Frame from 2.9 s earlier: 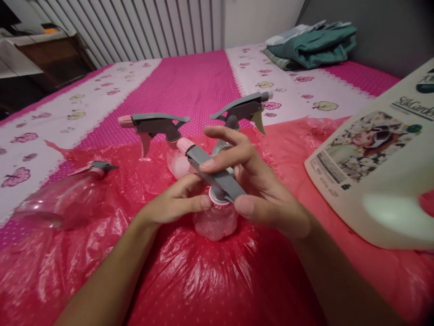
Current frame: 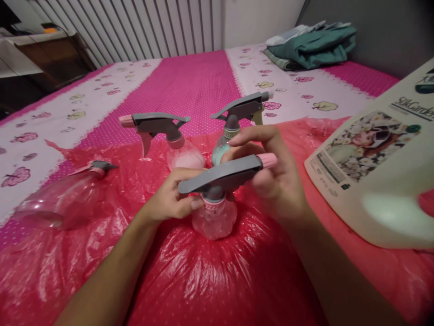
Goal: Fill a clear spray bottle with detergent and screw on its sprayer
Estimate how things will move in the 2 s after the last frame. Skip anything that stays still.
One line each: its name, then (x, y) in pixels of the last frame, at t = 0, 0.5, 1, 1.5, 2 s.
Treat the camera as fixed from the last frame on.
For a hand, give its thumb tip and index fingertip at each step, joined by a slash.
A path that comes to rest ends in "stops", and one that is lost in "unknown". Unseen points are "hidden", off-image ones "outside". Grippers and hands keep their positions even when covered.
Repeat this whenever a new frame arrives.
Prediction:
grey trigger sprayer head with pink nozzle: (224, 177) (230, 185) (234, 188) stops
left hand: (211, 205)/(210, 198) (205, 200)/(219, 194) (207, 200)/(199, 199) (199, 209)/(209, 197) (199, 196)/(211, 199)
right hand: (254, 161)/(236, 150) (238, 204)/(206, 183) (222, 218)/(200, 202) (207, 217)/(200, 191) (209, 206)/(200, 184)

